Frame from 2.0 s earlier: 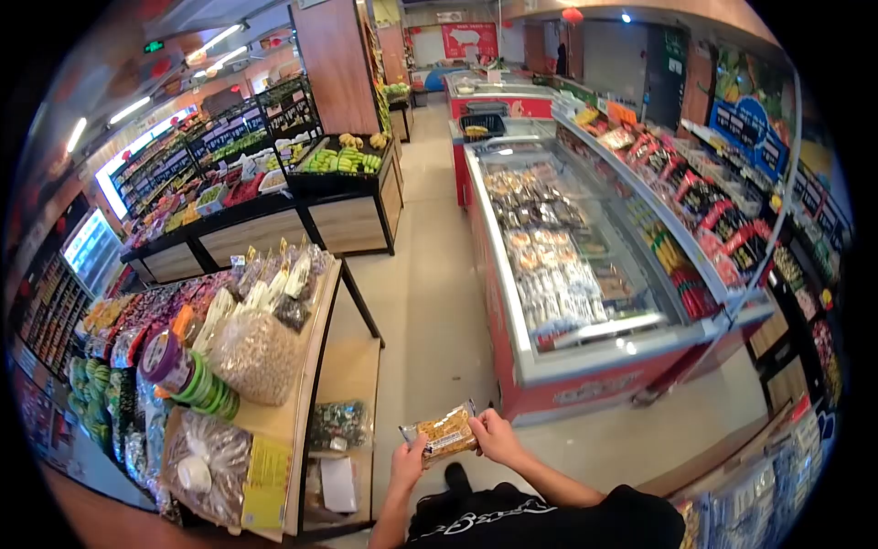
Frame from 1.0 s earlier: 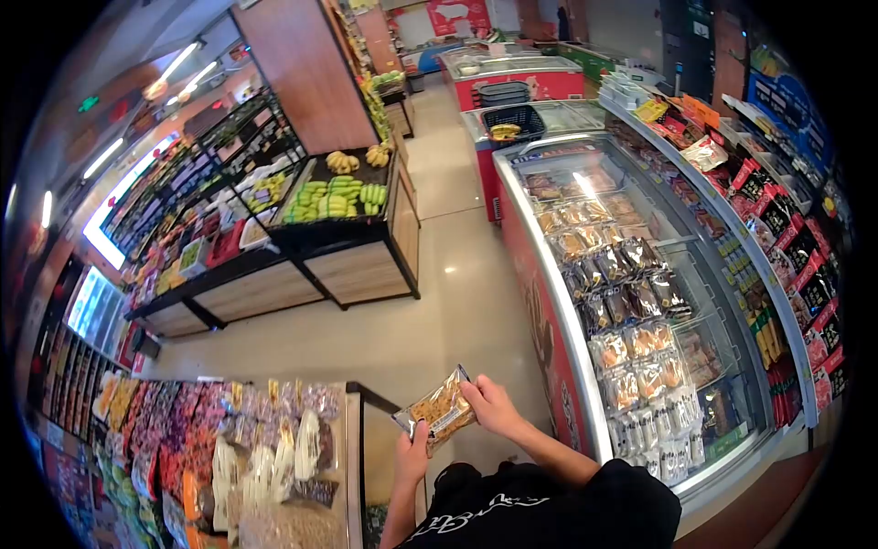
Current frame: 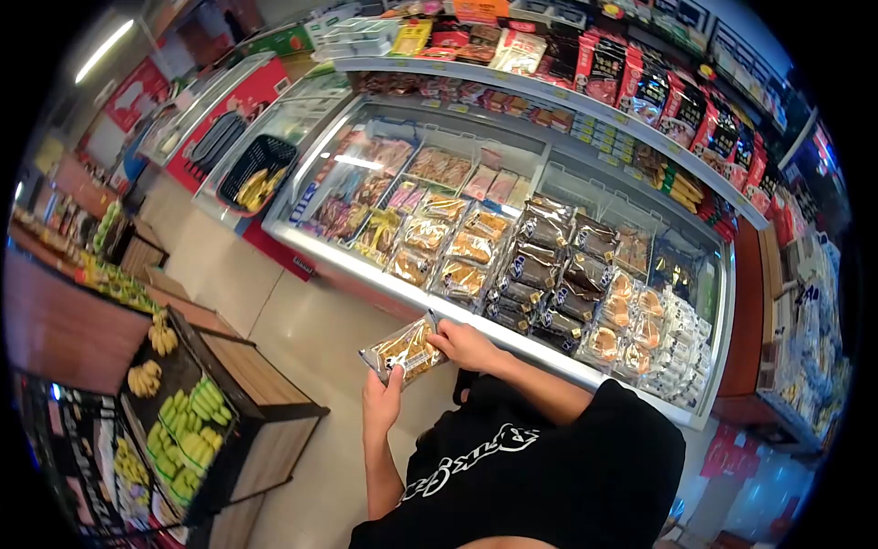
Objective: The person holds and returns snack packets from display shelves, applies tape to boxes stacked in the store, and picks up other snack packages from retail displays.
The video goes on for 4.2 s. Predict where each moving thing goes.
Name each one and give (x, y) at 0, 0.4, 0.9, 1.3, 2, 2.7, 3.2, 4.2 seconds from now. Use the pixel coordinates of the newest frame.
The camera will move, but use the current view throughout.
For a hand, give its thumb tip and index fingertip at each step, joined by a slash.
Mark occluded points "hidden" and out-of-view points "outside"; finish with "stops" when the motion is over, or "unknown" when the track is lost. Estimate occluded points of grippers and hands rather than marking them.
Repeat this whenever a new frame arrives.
clear packet of golden-brown bread: (406, 351) (420, 250) (473, 201) (483, 200) (552, 279) hidden hidden hidden
left hand: (398, 368)/(391, 363) (406, 282)/(396, 277) (458, 231)/(461, 221) (472, 233)/(472, 207) (593, 449)/(600, 446) (710, 501)/(709, 501) (750, 494)/(747, 494) (804, 471)/(802, 472)
right hand: (431, 338)/(443, 337) (445, 272)/(453, 276) (487, 237)/(496, 241) (490, 238)/(504, 237) (642, 478)/(641, 476) (704, 535)/(701, 537) (734, 534)/(731, 535) unknown

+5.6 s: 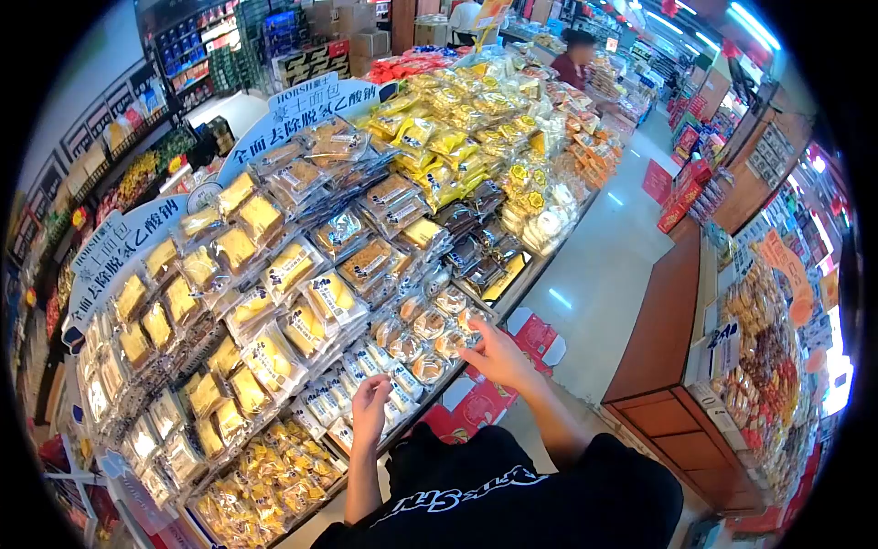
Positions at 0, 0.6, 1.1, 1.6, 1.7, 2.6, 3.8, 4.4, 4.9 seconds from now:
clear packet of golden-brown bread: (391, 200) (391, 200) (389, 196) (391, 294) (383, 344) outside hidden hidden hidden
left hand: (386, 383)/(387, 378) (399, 258)/(393, 254) (402, 209)/(392, 207) (398, 336)/(400, 329) (390, 402)/(399, 395) outside unknown
right hand: (464, 353)/(473, 322) (430, 218)/(435, 202) (413, 198)/(411, 193) (414, 274)/(404, 274) (403, 318)/(393, 319) outside unknown

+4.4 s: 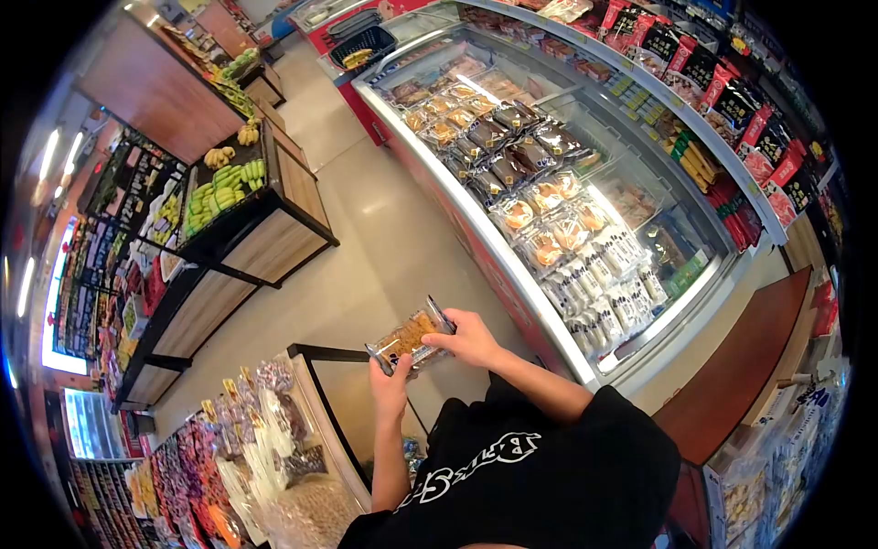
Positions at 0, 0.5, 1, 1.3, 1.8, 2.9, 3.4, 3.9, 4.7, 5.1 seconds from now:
clear packet of golden-brown bread: (410, 338) (354, 210) (372, 133) (390, 110) (409, 91) (394, 102) hidden hidden hidden hidden
left hand: (407, 355)/(393, 344) (355, 242)/(361, 240) (374, 165)/(377, 169) (389, 141)/(387, 140) (407, 116)/(409, 110) (416, 135)/(423, 123) (436, 252)/(444, 252) (532, 418)/(539, 421) (640, 528)/(643, 525) (683, 546)/(690, 538)
right hand: (427, 338)/(436, 331) (372, 225)/(384, 224) (390, 154)/(405, 152) (407, 132)/(418, 130) (422, 120)/(434, 120) (406, 241)/(414, 255) (419, 353)/(425, 364) (437, 465)/(429, 479) outside outside

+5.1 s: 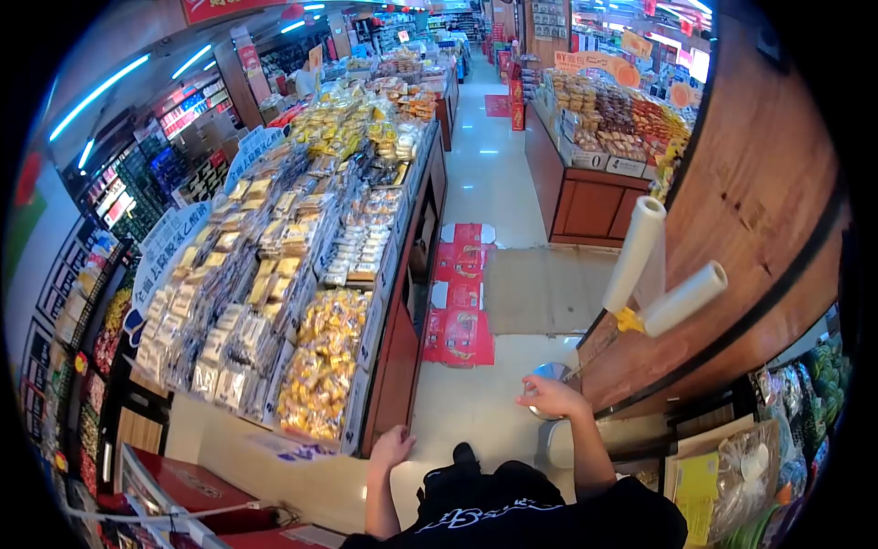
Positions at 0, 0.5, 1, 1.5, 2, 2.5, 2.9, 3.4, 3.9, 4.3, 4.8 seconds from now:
clear packet of golden-brown bread: hidden hidden hidden (326, 166) (326, 166) (324, 163) (344, 171) (394, 251) (449, 358) (486, 480) outside
left hand: (415, 439)/(404, 431) (404, 306)/(398, 302) (395, 240)/(388, 243) (372, 177)/(366, 181) (338, 167)/(328, 173) (331, 158)/(329, 164) (348, 160)/(349, 164) (398, 245)/(397, 250) (458, 358)/(454, 364) (501, 481)/(496, 484) outside
right hand: (518, 400)/(525, 382) (484, 282)/(491, 271) (445, 191)/(449, 189) (397, 155)/(398, 153) (353, 148)/(350, 146) (336, 154)/(335, 156) (347, 160)/(345, 165) (379, 238)/(383, 242) (418, 354)/(420, 355) (450, 496)/(453, 489) outside

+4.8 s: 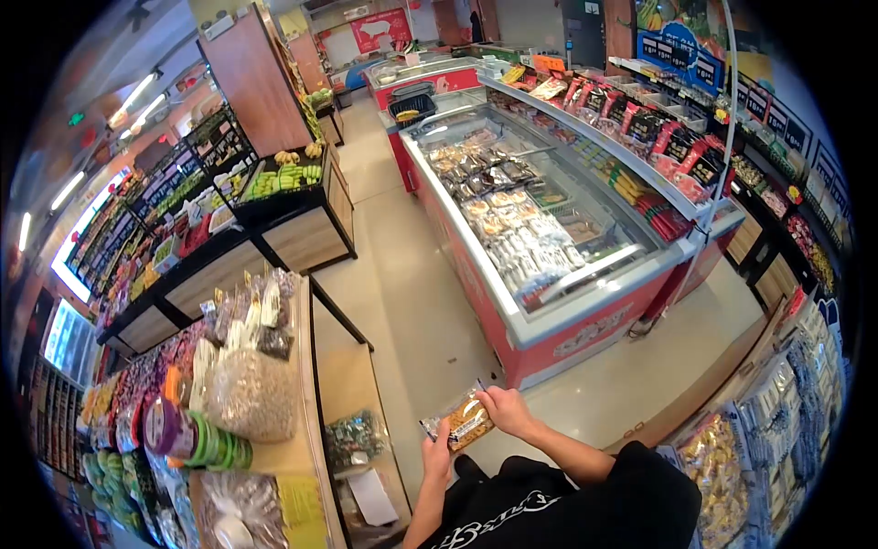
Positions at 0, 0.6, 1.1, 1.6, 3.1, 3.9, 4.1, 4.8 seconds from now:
clear packet of golden-brown bread: (460, 419) (404, 284) (385, 216) (403, 171) (449, 144) hidden hidden hidden
left hand: (442, 422)/(451, 421) (383, 280)/(396, 289) (371, 214)/(376, 226) (396, 165)/(396, 172) (446, 143)/(446, 138) (412, 218)/(418, 220) (417, 238)/(420, 253) (485, 379)/(480, 378)
right hand: (479, 393)/(489, 399) (420, 262)/(429, 274) (397, 198)/(403, 208) (411, 164)/(416, 172) (436, 161)/(440, 166) (417, 213)/(419, 220) (430, 245)/(429, 244) (516, 364)/(490, 350)

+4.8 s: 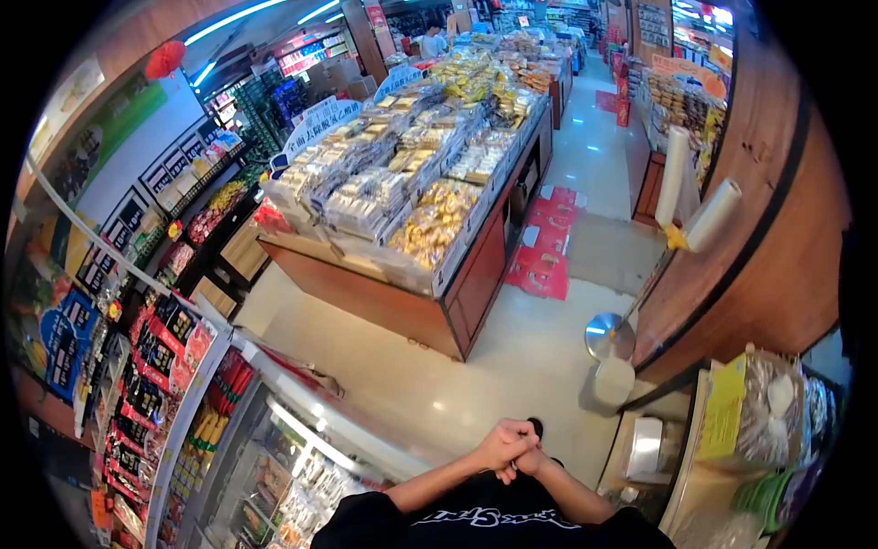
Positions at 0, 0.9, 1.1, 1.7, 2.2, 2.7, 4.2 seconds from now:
left hand: (534, 439)/(533, 447) (516, 180)/(523, 187) (517, 159)/(523, 166) (542, 117)/(546, 121) (515, 104)/(519, 109) (450, 102)/(439, 109) (446, 109)/(439, 113)
right hand: (499, 428)/(500, 465) (498, 207)/(498, 221) (502, 193)/(501, 202) (525, 152)/(522, 156) (510, 113)/(512, 122) (465, 104)/(464, 101) (476, 99)/(476, 103)

